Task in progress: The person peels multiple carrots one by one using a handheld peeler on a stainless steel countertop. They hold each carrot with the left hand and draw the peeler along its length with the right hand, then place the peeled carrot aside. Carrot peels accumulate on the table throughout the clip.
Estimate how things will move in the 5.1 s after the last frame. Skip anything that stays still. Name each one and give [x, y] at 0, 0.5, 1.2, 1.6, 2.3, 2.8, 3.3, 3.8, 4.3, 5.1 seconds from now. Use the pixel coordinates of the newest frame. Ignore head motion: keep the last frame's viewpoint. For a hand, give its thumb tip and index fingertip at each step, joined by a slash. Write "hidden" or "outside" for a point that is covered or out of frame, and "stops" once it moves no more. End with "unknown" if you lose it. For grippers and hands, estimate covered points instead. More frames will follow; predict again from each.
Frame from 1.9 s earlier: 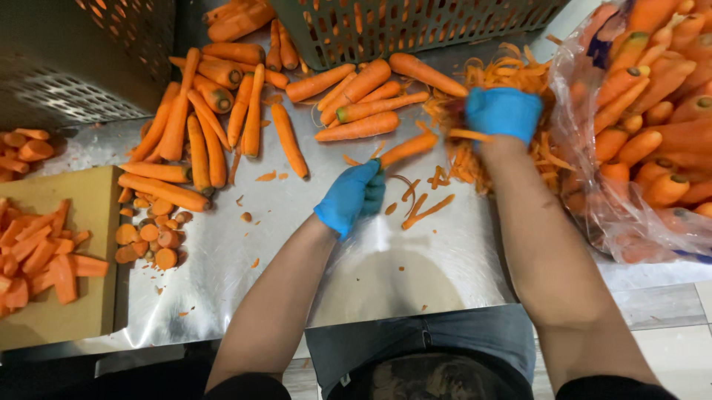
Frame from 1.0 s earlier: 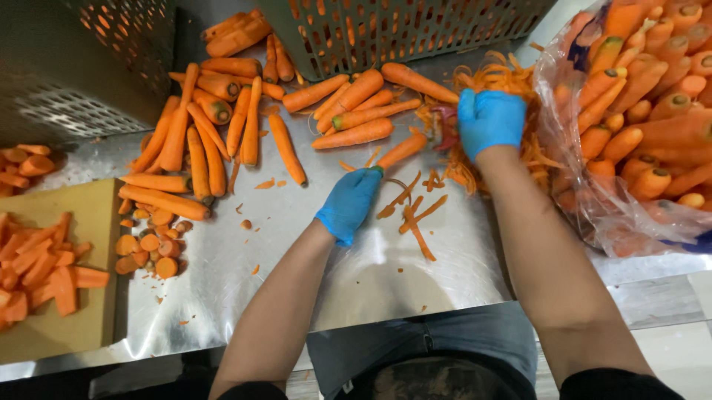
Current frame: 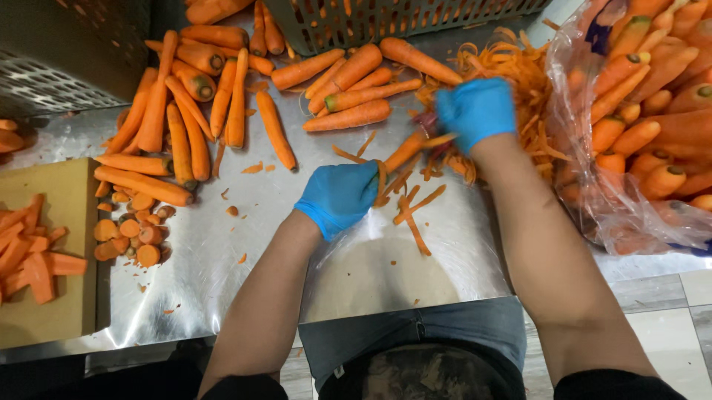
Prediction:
red handheld peeler: [429, 128] [425, 146] [461, 120] [452, 127] [444, 123] [396, 171] [405, 165] [407, 166] [406, 156] [425, 141]
slender tapered carrot: [405, 151] [404, 165] [388, 122] [149, 108] [146, 171] stops
blunt green-topped carrot: [349, 117] [349, 117] [349, 117] [349, 117] [375, 138] [378, 169] [393, 171] [392, 172] [388, 163] [401, 154]
left hand: [374, 183]/[372, 179] [383, 191]/[376, 183] [335, 146]/[341, 141] [217, 105]/[220, 106] [347, 156]/[336, 157] [383, 183]/[369, 176] [394, 176]/[393, 184] [393, 176]/[389, 172] [386, 171]/[375, 171] [388, 163]/[377, 189]
right hand: [440, 100]/[456, 115] [437, 110]/[439, 131] [467, 89]/[482, 107] [460, 94]/[479, 113] [458, 89]/[470, 109] [404, 131]/[424, 147] [413, 125]/[430, 141] [416, 124]/[432, 142] [420, 117]/[433, 140] [438, 103]/[453, 124]

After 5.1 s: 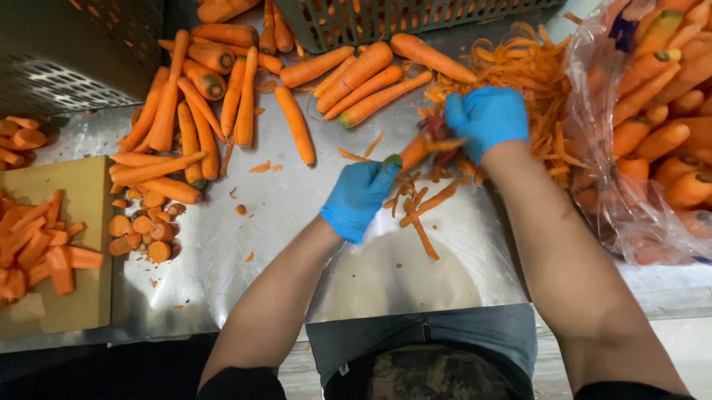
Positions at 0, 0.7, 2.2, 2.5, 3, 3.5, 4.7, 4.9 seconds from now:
red handheld peeler: [437, 139] [449, 130] [464, 123] [454, 129] [406, 163] [410, 164] [445, 126] [465, 115]
blunt green-topped carrot: [412, 153] [418, 158] [412, 156] [405, 153] [388, 157] [394, 164] [410, 145] [416, 135]
left hand: [398, 162]/[386, 188] [401, 182]/[388, 191] [394, 186]/[374, 173] [383, 163]/[377, 160] [388, 158]/[386, 156] [398, 166]/[393, 164] [390, 159]/[384, 162] [383, 156]/[382, 151]
right hand: [451, 100]/[467, 121] [453, 100]/[470, 115] [470, 89]/[487, 110] [468, 94]/[481, 118] [424, 119]/[436, 141] [415, 123]/[429, 149] [453, 94]/[467, 113] [481, 80]/[496, 104]

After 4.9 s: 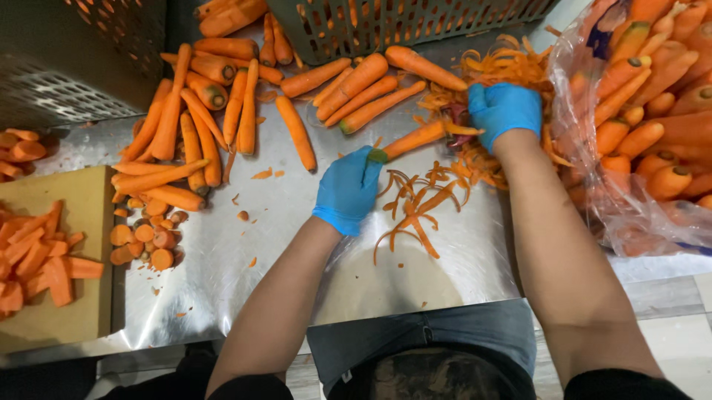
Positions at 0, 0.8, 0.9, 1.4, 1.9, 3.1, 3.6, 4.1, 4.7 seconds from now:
red handheld peeler: [456, 122] [442, 128] [415, 146] [453, 125] [424, 139] [396, 161] [404, 168] [445, 132] [439, 128]
blunt green-topped carrot: [412, 140] [399, 147] [389, 154] [421, 145] [400, 159] [393, 170] [396, 178] [410, 153] [402, 148]
left hand: [381, 160]/[379, 156] [372, 170]/[367, 153] [375, 171]/[370, 157] [380, 168]/[380, 153] [404, 175]/[384, 163] [393, 175]/[378, 167] [398, 182]/[386, 173] [399, 178]/[388, 176] [387, 170]/[375, 177]
right hand: [471, 88]/[485, 111] [458, 89]/[469, 114] [431, 110]/[444, 128] [466, 89]/[477, 108] [431, 107]/[442, 113] [402, 131]/[415, 146] [406, 133]/[416, 143] [452, 98]/[462, 108] [442, 108]/[453, 113]

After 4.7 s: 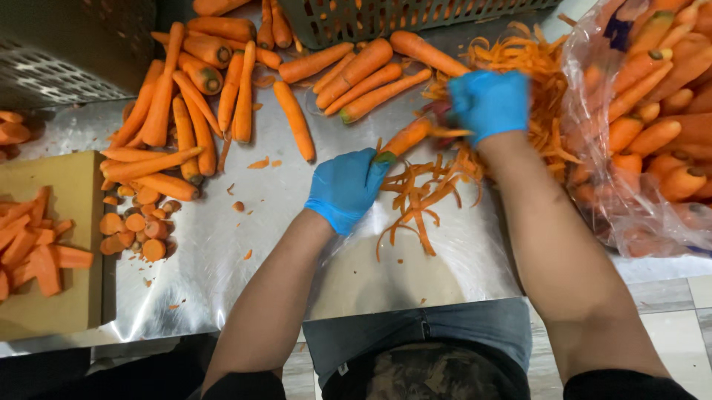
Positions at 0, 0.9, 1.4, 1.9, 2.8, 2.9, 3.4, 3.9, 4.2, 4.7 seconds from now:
red handheld peeler: [443, 119] [424, 149] [461, 129] [471, 122] [471, 130] [440, 156] [424, 174] [438, 133] [454, 103] [407, 149]
blunt green-topped carrot: [405, 139] [404, 161] [418, 154] [420, 162] [429, 163] [422, 174] [406, 194] [414, 159] [408, 156] [362, 135]
left hand: [389, 161]/[376, 168] [398, 186]/[378, 174] [404, 191]/[386, 178] [406, 200]/[389, 179] [408, 202]/[401, 188] [406, 203]/[400, 190] [406, 206]/[389, 188] [401, 198]/[386, 181] [391, 189]/[380, 172] [386, 151]/[378, 133]
right hand: [447, 98]/[458, 103] [435, 112]/[445, 123] [458, 99]/[462, 113] [465, 89]/[472, 102] [463, 101]/[469, 109] [448, 120]/[462, 128] [436, 128]/[449, 135] [441, 108]/[452, 118] [467, 80]/[475, 93] [417, 117]/[430, 132]

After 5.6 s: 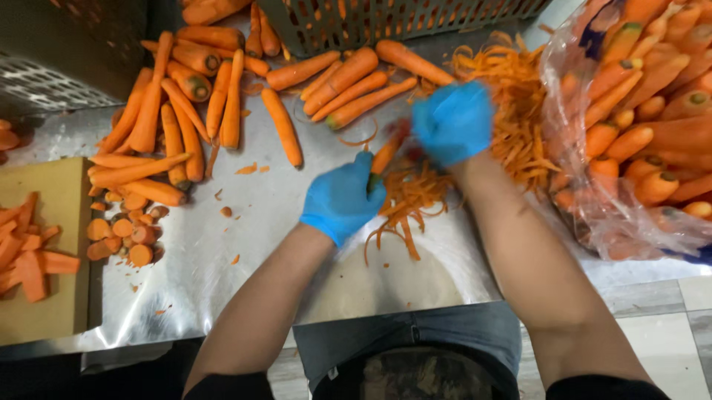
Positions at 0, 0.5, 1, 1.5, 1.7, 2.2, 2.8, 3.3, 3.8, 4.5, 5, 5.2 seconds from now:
red handheld peeler: [409, 142] [443, 114] [441, 120] [444, 125] [391, 168] [440, 129] [450, 109] [425, 131] [420, 136] [412, 141] [414, 140] [428, 125]
blunt green-topped carrot: [385, 153] [381, 155] [382, 157] [384, 153] [377, 175] [395, 155] [289, 103] [210, 132] [211, 171] stops
thick unpeeled carrot: [343, 79] [343, 79] [343, 79] [343, 79] [343, 79] [343, 79] [343, 79] [343, 79] [343, 79] [343, 78] [321, 124] [316, 99]
smooth peeled carrot: [281, 127] [281, 127] [281, 127] [281, 127] [281, 127] [281, 127] [281, 127] [276, 117] [258, 135] stops
left hand: [377, 187]/[369, 172] [372, 185]/[360, 158] [382, 177]/[373, 170] [375, 176]/[387, 172] [369, 177]/[373, 167] [384, 171]/[391, 168] [296, 126]/[288, 118] [306, 139]/[268, 118] [315, 131]/[298, 98] [335, 139]/[324, 110] [323, 159]/[301, 153] [319, 133]/[305, 138]
right hand: [421, 107]/[439, 118] [446, 86]/[460, 103] [447, 90]/[457, 111] [464, 85]/[474, 109] [418, 134]/[435, 144] [466, 89]/[476, 115] [469, 72]/[479, 95] [439, 96]/[452, 115] [432, 101]/[446, 117] [421, 106]/[434, 120] [425, 104]/[437, 118] [446, 88]/[453, 108]

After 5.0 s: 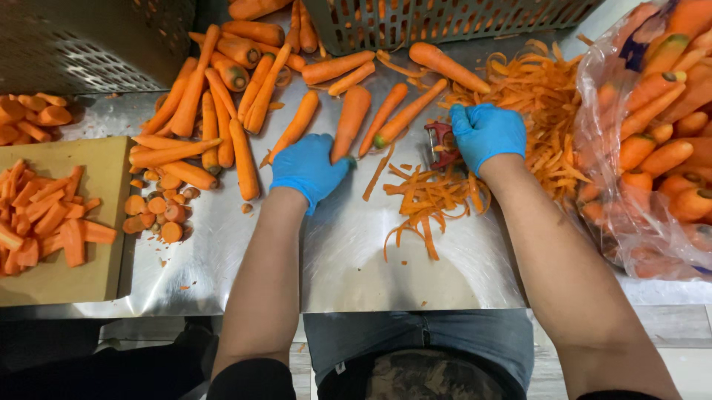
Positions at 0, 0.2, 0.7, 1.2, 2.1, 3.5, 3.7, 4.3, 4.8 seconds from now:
red handheld peeler: [441, 144] [456, 130] [472, 121] [425, 158] [410, 176] [474, 115] [414, 159] [447, 137] [444, 137]
thick unpeeled carrot: [350, 122] [348, 98] [392, 119] [407, 136] [422, 137] [414, 148] [398, 168] [414, 150] [414, 146]
thin unpeeled carrot: [384, 117] [384, 117] [371, 93] [354, 86] stops
left hand: [349, 157]/[328, 149] [348, 130]/[334, 135] [373, 155]/[355, 139] [394, 176]/[379, 162] [398, 178]/[403, 188] [386, 169]/[380, 158] [400, 176]/[388, 161] [406, 170]/[392, 164] [408, 170]/[389, 158]
right hand: [455, 109]/[465, 124] [477, 94]/[483, 115] [502, 85]/[499, 107] [437, 127]/[447, 148] [424, 142]/[441, 157] [491, 83]/[500, 108] [439, 122]/[452, 142] [463, 100]/[473, 116] [457, 100]/[468, 113]

